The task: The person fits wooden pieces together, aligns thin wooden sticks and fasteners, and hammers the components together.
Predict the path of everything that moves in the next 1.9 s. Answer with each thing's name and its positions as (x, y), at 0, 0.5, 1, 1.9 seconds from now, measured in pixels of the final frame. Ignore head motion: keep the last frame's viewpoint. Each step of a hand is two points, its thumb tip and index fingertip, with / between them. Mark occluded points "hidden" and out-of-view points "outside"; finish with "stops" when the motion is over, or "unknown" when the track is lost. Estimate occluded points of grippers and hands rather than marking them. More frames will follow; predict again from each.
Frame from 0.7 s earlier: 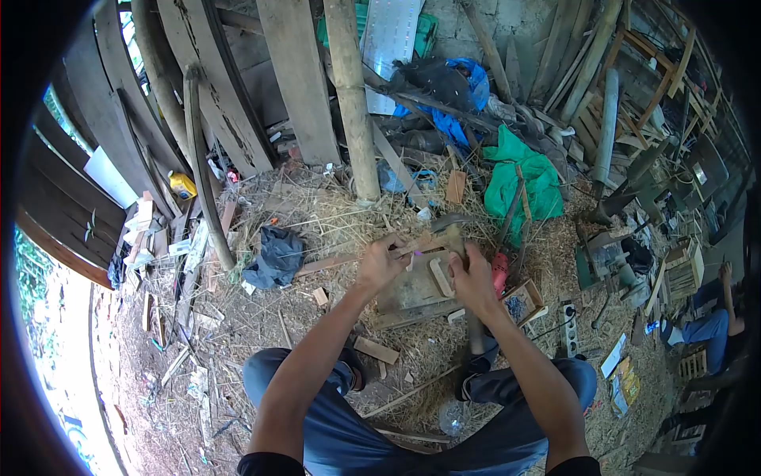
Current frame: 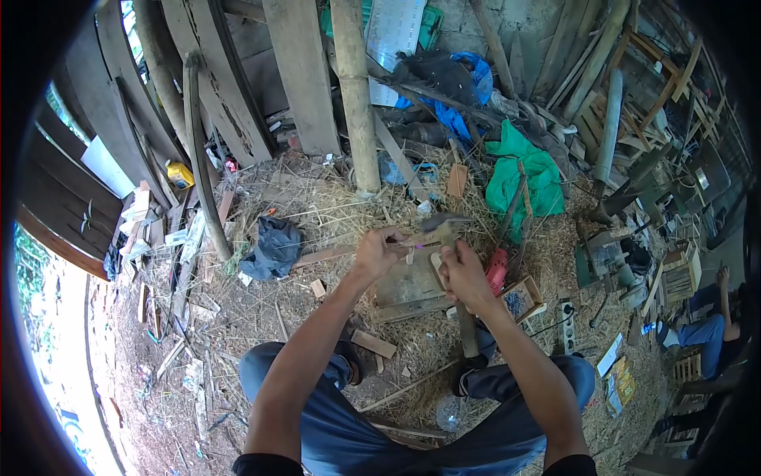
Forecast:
claw hammer with wooden handle: (452, 252) (445, 256) (431, 251) (437, 245)
right hand: (446, 247)/(445, 254) (444, 268)/(449, 254) (428, 264)/(437, 259) (432, 263)/(439, 255)

